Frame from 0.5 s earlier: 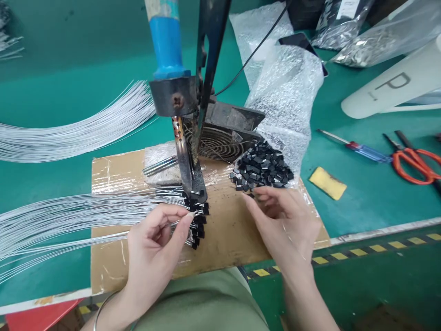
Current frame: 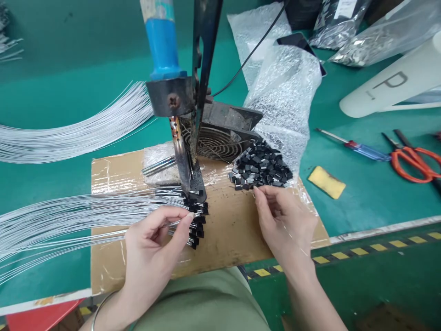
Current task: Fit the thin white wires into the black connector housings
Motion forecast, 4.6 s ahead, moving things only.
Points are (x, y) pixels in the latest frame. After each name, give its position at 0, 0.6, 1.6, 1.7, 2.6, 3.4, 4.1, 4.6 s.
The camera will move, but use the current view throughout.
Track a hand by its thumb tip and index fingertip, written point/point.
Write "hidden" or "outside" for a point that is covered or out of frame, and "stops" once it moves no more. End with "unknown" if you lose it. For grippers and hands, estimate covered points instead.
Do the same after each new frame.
small black connector housing: (255, 190) (199, 210) (195, 214) (195, 214) (192, 197) stops
thin silver solder wire: (291, 236) (245, 227) (243, 233) (243, 234) (234, 238) (236, 234) (235, 235) (234, 237)
left hand: (187, 217)/(188, 222) (184, 217)/(187, 220) (190, 219)/(193, 226) (191, 219)/(193, 227) (183, 201)/(183, 207) (182, 198)/(181, 202) stops
right hand: (255, 191)/(253, 195) (204, 208)/(202, 209) (199, 211)/(195, 213) (202, 210)/(195, 212) (207, 214)/(212, 222) (205, 208)/(211, 219) stops

